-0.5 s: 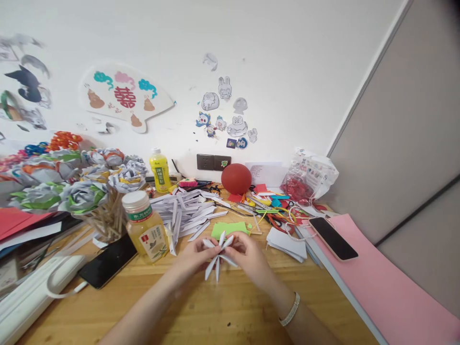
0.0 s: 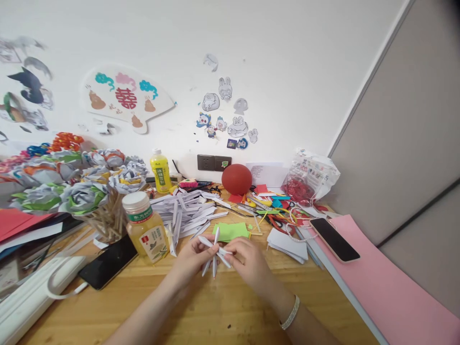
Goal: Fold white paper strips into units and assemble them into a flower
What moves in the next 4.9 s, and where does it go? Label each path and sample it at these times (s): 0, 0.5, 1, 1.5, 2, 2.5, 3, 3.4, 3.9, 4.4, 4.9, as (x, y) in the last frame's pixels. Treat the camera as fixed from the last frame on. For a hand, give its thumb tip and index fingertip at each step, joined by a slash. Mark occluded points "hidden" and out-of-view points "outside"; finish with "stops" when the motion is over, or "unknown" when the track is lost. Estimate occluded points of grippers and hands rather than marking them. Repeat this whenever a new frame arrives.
white folded paper flower: (216, 252) (214, 250) (217, 255) (216, 249) (216, 255) (218, 254) (221, 254) (222, 259) (220, 251) (225, 266) (219, 252)
left hand: (221, 246)/(219, 240) (221, 245)/(219, 244) (225, 254)/(224, 253) (224, 249)/(221, 245) (225, 265)/(224, 256) (224, 250)/(222, 247) (222, 251)/(220, 242) (228, 256)/(225, 252) (226, 248)/(221, 252) (228, 260)/(225, 267) (220, 246)/(219, 246)
right hand: (225, 253)/(223, 258) (225, 252)/(223, 251) (229, 246)/(227, 249) (219, 259)/(220, 248) (224, 262)/(222, 257) (227, 251)/(226, 245) (227, 249)/(227, 241) (228, 246)/(230, 246) (230, 242)/(236, 251) (230, 250)/(227, 250) (229, 249)/(229, 254)

